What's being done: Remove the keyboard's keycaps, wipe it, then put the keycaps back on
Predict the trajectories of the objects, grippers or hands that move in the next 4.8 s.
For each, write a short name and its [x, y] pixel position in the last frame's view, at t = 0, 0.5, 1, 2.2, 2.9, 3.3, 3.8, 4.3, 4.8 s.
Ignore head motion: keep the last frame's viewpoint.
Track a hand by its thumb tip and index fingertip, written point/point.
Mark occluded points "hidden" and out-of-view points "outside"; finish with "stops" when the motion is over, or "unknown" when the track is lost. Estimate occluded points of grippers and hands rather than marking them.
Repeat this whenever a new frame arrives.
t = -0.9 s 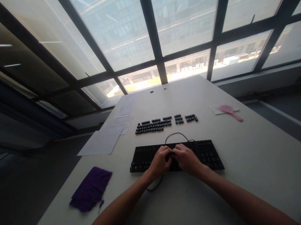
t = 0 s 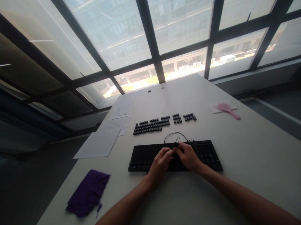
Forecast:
wire keycap puller with black handle: [176, 144] [180, 141] [179, 142] [187, 138] [191, 138] [191, 138] [207, 134] [202, 145] [206, 146]
small black keycap: [172, 152] [169, 141] [163, 129] [163, 128] [163, 128] hidden hidden hidden hidden
wide black keycap: hidden hidden hidden hidden [178, 147] [169, 127] stops
left hand: [172, 157]/[175, 153] [168, 142]/[170, 141] [164, 129]/[165, 129] [183, 156]/[181, 154] [177, 146]/[177, 145] [171, 126]/[170, 126] [169, 126]/[169, 124] [205, 162]/[201, 156] [204, 156]/[204, 155]
right hand: [174, 148]/[175, 153] [177, 143]/[176, 148] [176, 144]/[176, 151] [185, 141]/[185, 145] [188, 139]/[187, 145] [188, 139]/[187, 144] [202, 136]/[201, 141] [204, 150]/[202, 153] [206, 151]/[205, 154]

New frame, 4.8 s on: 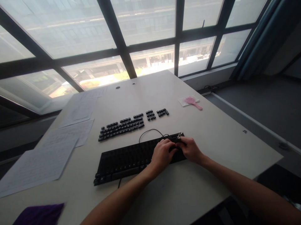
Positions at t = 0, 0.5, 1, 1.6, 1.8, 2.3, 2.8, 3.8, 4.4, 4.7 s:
wire keycap puller with black handle: [178, 139] [180, 137] [182, 136] [185, 133] [185, 133] [179, 143] [181, 139] [184, 136] [189, 132] [190, 131]
small black keycap: hidden [176, 144] [178, 144] [150, 122] stops
small black keycap: hidden hidden hidden hidden hidden hidden hidden [179, 143] [157, 121] [153, 121]
left hand: [177, 149]/[177, 147] [175, 148]/[177, 143] [178, 151]/[181, 147] [150, 124]/[150, 122] [150, 123]/[149, 120] [180, 151]/[179, 147] [179, 149]/[179, 146] [178, 147]/[182, 144] [159, 123]/[159, 122] [155, 123]/[154, 122]
right hand: [178, 143]/[177, 147] [178, 140]/[178, 143] [178, 140]/[179, 144] [181, 136]/[180, 142] [182, 136]/[181, 141] [180, 146]/[180, 151] [182, 142]/[181, 147] [181, 139]/[180, 143] [185, 135]/[183, 140] [186, 133]/[184, 139]

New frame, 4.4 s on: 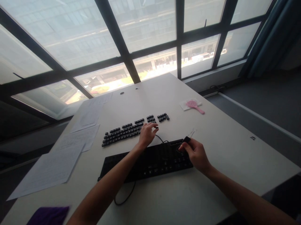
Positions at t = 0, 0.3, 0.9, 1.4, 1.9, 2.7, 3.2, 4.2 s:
wire keycap puller with black handle: [187, 140] [188, 138] [187, 143] [182, 149] [187, 144] [188, 142] [190, 140] [165, 145]
small black keycap: hidden hidden hidden hidden [181, 153] [181, 152] [157, 126] [153, 132]
left hand: [158, 129]/[158, 128] [155, 129]/[154, 128] [179, 155]/[178, 151] [184, 158]/[182, 155] [182, 155]/[182, 149] [178, 150]/[181, 148] [158, 128]/[159, 127] [96, 204]/[98, 197]
right hand: [183, 143]/[181, 148] [184, 141]/[183, 147] [185, 145]/[185, 150] [184, 152]/[183, 157] [183, 147]/[182, 150] [184, 144]/[184, 150] [187, 141]/[186, 148] [161, 152]/[164, 152]

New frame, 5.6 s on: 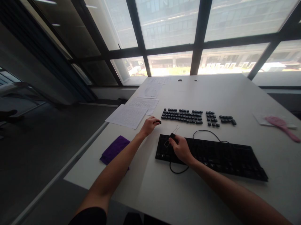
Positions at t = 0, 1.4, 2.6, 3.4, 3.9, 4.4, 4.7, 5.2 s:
wire keycap puller with black handle: [173, 136] [168, 145] [177, 136] [169, 148] [175, 142] [179, 138] [181, 136] [182, 136]
small black keycap: hidden [165, 150] [167, 122] stops
small black keycap: hidden hidden hidden hidden [172, 149] [175, 145] [171, 125] [170, 121]
left hand: [159, 123]/[160, 122] [164, 154]/[168, 153] [167, 124]/[169, 122] [167, 153]/[171, 154] [171, 153]/[173, 150] [172, 149]/[175, 146] [171, 128]/[171, 125] [169, 123]/[169, 117]
right hand: [170, 138]/[169, 142] [169, 148]/[168, 152] [174, 138]/[172, 143] [170, 152]/[171, 155] [174, 146]/[174, 151] [177, 140]/[175, 144] [178, 137]/[176, 142] [179, 138]/[178, 143]

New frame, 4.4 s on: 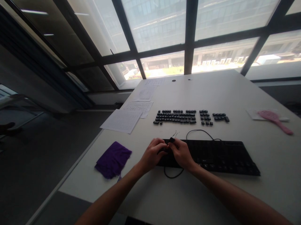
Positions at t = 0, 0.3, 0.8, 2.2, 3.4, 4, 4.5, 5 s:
wire keycap puller with black handle: [172, 140] [174, 138] [174, 138] [175, 142] [173, 144] [180, 138] [179, 139] [172, 149]
small black keycap: [167, 148] [164, 127] [164, 123] stops
small black keycap: hidden hidden hidden hidden [168, 150] [167, 133] [166, 123] [166, 123]
left hand: [165, 152]/[168, 149] [165, 130]/[165, 127] [163, 125]/[162, 119] [163, 123]/[164, 121] [168, 155]/[169, 150] [168, 135]/[169, 133] [167, 124]/[167, 123] [168, 151]/[171, 151]
right hand: [169, 143]/[168, 147] [170, 140]/[169, 145] [172, 140]/[171, 145] [173, 145]/[174, 151] [171, 148]/[171, 152] [176, 140]/[174, 144] [175, 140]/[173, 146] [173, 153]/[174, 158]

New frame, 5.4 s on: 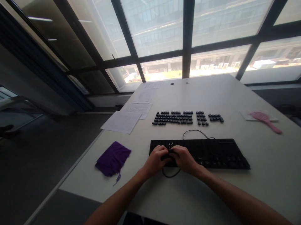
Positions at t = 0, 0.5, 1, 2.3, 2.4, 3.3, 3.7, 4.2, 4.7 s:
wire keycap puller with black handle: [170, 150] [175, 143] [179, 140] [174, 150] [177, 146] [181, 141] [185, 137] stops
small black keycap: hidden [171, 150] [168, 127] [167, 123] [167, 123] [167, 123] [167, 123] hidden hidden
small black keycap: hidden hidden hidden hidden [174, 153] [177, 147] [174, 129] [170, 124] [169, 123]
left hand: [171, 160]/[171, 158] [169, 153]/[172, 149] [168, 129]/[169, 127] [175, 158]/[175, 157] [175, 157]/[176, 156] [175, 150]/[179, 148] [174, 131]/[175, 131] [171, 126]/[171, 124] [169, 125]/[169, 121]
right hand: [172, 153]/[172, 158] [173, 146]/[172, 150] [176, 142]/[175, 147] [176, 152]/[177, 157] [177, 150]/[178, 155] [179, 143]/[179, 148] [182, 139]/[179, 144] stops

